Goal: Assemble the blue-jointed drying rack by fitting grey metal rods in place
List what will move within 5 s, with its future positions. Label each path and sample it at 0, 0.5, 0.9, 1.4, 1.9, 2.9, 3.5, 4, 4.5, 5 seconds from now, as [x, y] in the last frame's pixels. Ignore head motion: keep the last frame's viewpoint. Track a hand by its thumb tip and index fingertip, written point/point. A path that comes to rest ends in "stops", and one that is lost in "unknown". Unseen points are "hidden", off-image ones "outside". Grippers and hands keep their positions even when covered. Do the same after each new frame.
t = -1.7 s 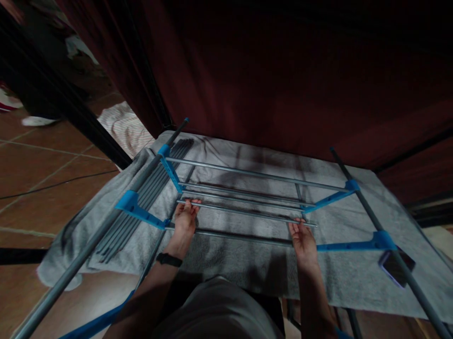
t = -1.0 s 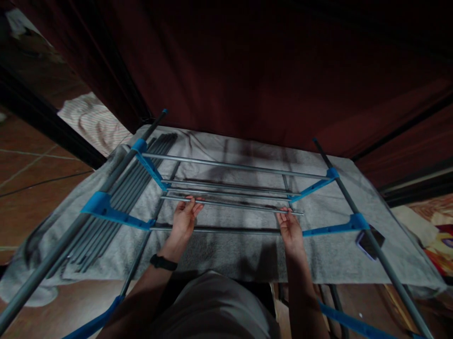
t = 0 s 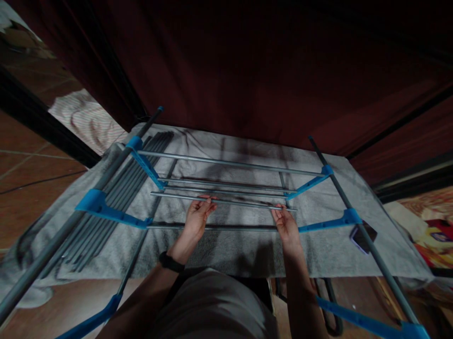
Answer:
grey metal rod: [226, 202] [220, 198] [212, 192] [193, 177] [175, 146] [253, 128] [251, 178] [230, 195] [223, 205] [231, 205]
left hand: [211, 200]/[208, 199] [222, 198]/[220, 195] [233, 197]/[232, 195] [236, 195]/[231, 182] [217, 176]/[207, 157] [239, 190]/[237, 172] [219, 197]/[221, 194] [204, 202]/[204, 205] [207, 210]/[205, 209] [197, 207]/[201, 206]
right hand: [283, 208]/[285, 209] [277, 210]/[278, 209] [272, 210]/[274, 208] [260, 211]/[259, 210] [260, 212]/[260, 211] [241, 215]/[237, 213] [262, 206]/[261, 204] [267, 204]/[269, 199] [275, 207]/[275, 204] [283, 210]/[285, 210]

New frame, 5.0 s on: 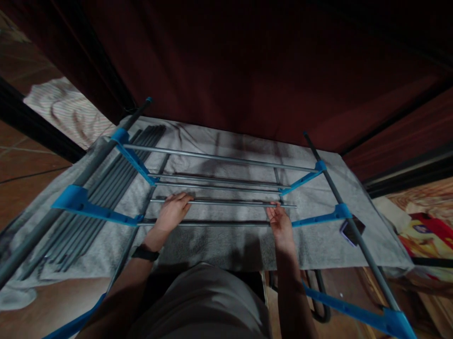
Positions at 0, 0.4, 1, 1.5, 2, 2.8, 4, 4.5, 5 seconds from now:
grey metal rod: [225, 202] [227, 200] [222, 199] [221, 199] [219, 200] [222, 201] [218, 199] stops
left hand: [190, 204]/[194, 202] [181, 200]/[183, 199] [165, 196]/[163, 191] [160, 198]/[149, 193] [157, 193]/[152, 195] [165, 194]/[160, 198] [158, 196]/[158, 195] [157, 198]/[161, 194] unknown

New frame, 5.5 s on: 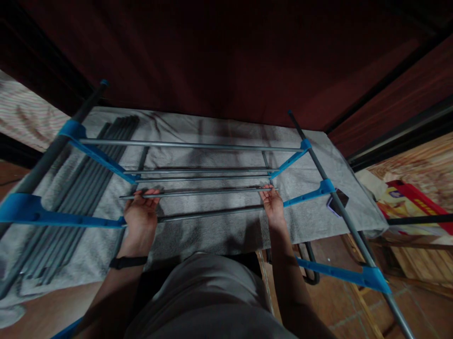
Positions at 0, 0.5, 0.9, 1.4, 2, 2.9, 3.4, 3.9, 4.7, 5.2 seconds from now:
grey metal rod: [207, 191] [205, 191] [206, 191] [205, 192] [198, 189] [116, 144] [219, 98] [241, 169] [205, 190] [203, 193]
left hand: [141, 193]/[142, 193] [156, 193]/[153, 192] [176, 192]/[170, 194] [191, 194]/[185, 195] [209, 191]/[205, 189] [222, 185]/[221, 176] [212, 170]/[211, 152] [203, 185]/[210, 177] [189, 196]/[195, 191] [192, 199]/[198, 195]
right hand: [272, 188]/[272, 187] [271, 188]/[272, 188] [269, 188]/[272, 188] [268, 189]/[271, 188] [269, 188]/[271, 189] [240, 193]/[243, 190] [236, 197]/[235, 194] [247, 197]/[247, 193] [260, 191]/[260, 187] [265, 190]/[268, 188]

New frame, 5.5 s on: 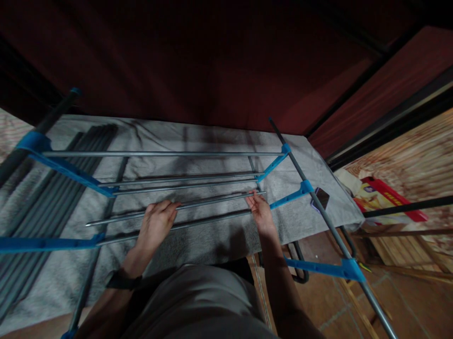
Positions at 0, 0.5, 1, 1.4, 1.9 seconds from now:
grey metal rod: [191, 203] [200, 202] [198, 200] stops
left hand: [176, 211]/[182, 206] [155, 213]/[160, 210] [133, 212]/[131, 208] [125, 207]/[117, 206] [119, 209]/[112, 208]

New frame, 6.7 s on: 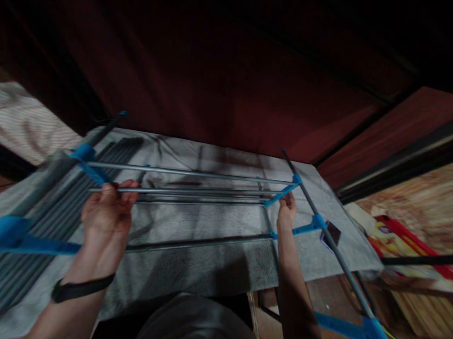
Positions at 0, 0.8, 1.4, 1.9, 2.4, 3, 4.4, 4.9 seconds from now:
grey metal rod: [202, 192] [204, 194] [205, 193] [206, 188] stops
blue-jointed drying rack frame: [193, 244] [201, 249] [201, 249] [198, 248] stops
left hand: [112, 181]/[115, 191] [111, 180]/[114, 190] [105, 181]/[111, 195] [79, 166]/[102, 175] [65, 162]/[93, 172] [75, 167]/[99, 175] [79, 168]/[105, 173] [82, 165]/[107, 176]
right hand: [283, 199]/[288, 191] [271, 209]/[280, 198] [178, 196]/[166, 186] [179, 192]/[165, 186] [184, 190]/[169, 183] [185, 191]/[171, 183] [182, 194]/[168, 184] [185, 179]/[183, 172]

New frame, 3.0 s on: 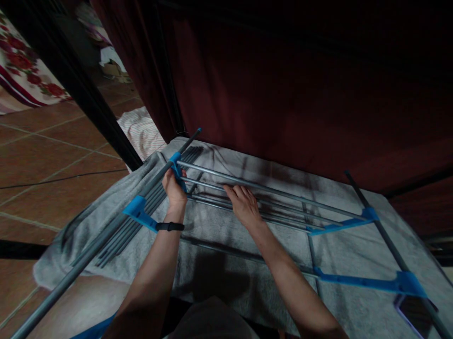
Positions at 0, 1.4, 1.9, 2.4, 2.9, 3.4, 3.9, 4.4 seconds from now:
left hand: [168, 166]/[177, 173] [170, 167]/[181, 172] [173, 166]/[183, 175] [175, 167]/[186, 176] [175, 167]/[185, 177] [175, 165]/[185, 177] [171, 173]/[177, 173] [185, 193]/[184, 186]
right hand: [234, 197]/[223, 188] [233, 200]/[224, 189] [238, 187]/[236, 180] [239, 187]/[236, 182] [236, 188]/[237, 182] [236, 187]/[236, 183] [229, 209]/[222, 197] [227, 209]/[219, 203]

